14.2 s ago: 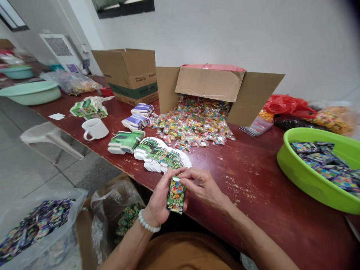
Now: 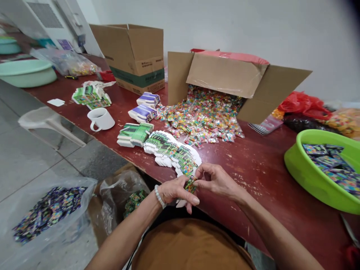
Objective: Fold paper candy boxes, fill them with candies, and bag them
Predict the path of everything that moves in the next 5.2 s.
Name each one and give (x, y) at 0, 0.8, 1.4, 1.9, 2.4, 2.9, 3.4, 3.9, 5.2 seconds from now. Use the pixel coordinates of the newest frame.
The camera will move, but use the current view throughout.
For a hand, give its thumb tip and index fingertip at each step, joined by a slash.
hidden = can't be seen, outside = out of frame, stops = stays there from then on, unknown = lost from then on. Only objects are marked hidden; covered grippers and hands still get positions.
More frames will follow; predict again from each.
green printed paper candy box: (190, 187) (191, 191) (196, 190) (197, 182) (199, 198) (198, 196) (197, 194) (201, 194) (173, 203)
left hand: (198, 203)/(197, 202) (209, 198)/(202, 193) (201, 188)/(200, 180) (197, 186)/(188, 169) (196, 181)/(193, 180) (197, 180)/(193, 180) (192, 173)/(201, 184) (196, 175)/(206, 185) (176, 206)/(179, 194)
right hand: (195, 182)/(197, 182) (195, 182)/(195, 170) (198, 180)/(195, 170) (199, 178)/(200, 167) (200, 177)/(202, 181) (199, 177)/(198, 171) (201, 177)/(199, 179) (201, 174)/(201, 176) (219, 154)/(221, 152)

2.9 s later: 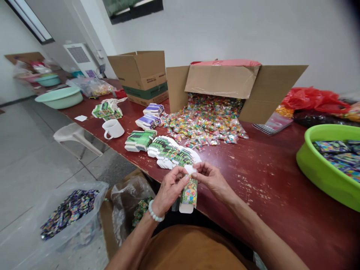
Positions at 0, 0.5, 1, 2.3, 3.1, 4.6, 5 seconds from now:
green printed paper candy box: (190, 191) (189, 189) (192, 189) (168, 199) (187, 189) (186, 198) (185, 199)
small clear packet of colorful candies: hidden hidden hidden (219, 154) (191, 178) hidden hidden
left hand: (190, 177)/(188, 177) (186, 171)/(197, 182) (189, 172)/(202, 183) (172, 203)/(176, 193) (194, 198)/(192, 185) (180, 174)/(197, 175) (180, 174)/(198, 184)
right hand: (192, 175)/(194, 170) (193, 174)/(193, 177) (194, 170)/(196, 173) (220, 155)/(223, 154) (200, 178)/(192, 179) (188, 184)/(185, 186) (186, 182)/(186, 186)

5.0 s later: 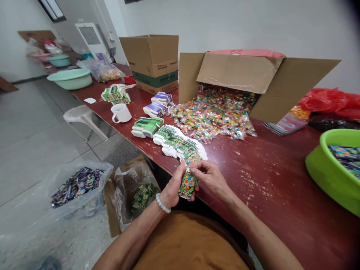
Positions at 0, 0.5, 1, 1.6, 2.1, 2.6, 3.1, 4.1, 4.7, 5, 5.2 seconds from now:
green printed paper candy box: (194, 157) (194, 157) (194, 157) (193, 158) (194, 188) (197, 191) (191, 181) (195, 186) (198, 173) (195, 170) (199, 170)
left hand: (185, 161)/(202, 173) (185, 164)/(196, 168) (151, 174)/(149, 169) (187, 170)/(181, 153) (196, 192)/(211, 191) (200, 198)/(210, 192) (204, 195)/(199, 192) (209, 200)/(203, 193) (204, 180)/(203, 175) (201, 175)/(199, 166) (199, 174)/(187, 155)
right hand: (191, 169)/(190, 173) (187, 194)/(185, 168) (197, 164)/(203, 151) (206, 155)/(208, 159) (203, 164)/(202, 164) (204, 161)/(201, 158) (198, 178)/(196, 176) (202, 192)/(197, 178) (198, 167)/(197, 173) (200, 168)/(203, 158) (202, 167)/(204, 156)

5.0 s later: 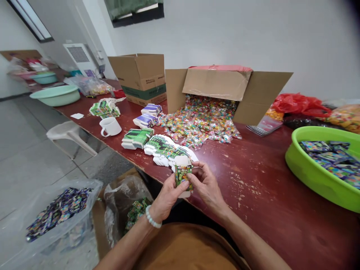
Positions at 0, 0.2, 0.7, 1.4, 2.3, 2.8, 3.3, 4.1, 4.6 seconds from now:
green printed paper candy box: (183, 176) (187, 176) (190, 188) (186, 189) (190, 194) (171, 220) (180, 193) (182, 188) (183, 189)
small clear packet of colorful candies: hidden hidden hidden hidden hidden (219, 143) (228, 149) (189, 168) hidden
small clear packet of colorful candies: hidden hidden hidden hidden hidden (213, 141) (223, 161) stops
left hand: (190, 180)/(189, 172) (188, 180)/(177, 163) (189, 174)/(187, 172) (185, 170)/(193, 176) (193, 181)/(195, 177) (169, 229)/(174, 216) (188, 191)/(187, 181) (191, 187)/(191, 178) (194, 192)/(192, 182)
right hand: (189, 173)/(192, 164) (191, 172)/(193, 162) (193, 169)/(195, 175) (193, 174)/(191, 177) (198, 162)/(196, 163) (218, 146)/(217, 141) (225, 149)/(221, 148) (191, 171)/(190, 167) (187, 179)/(184, 183)

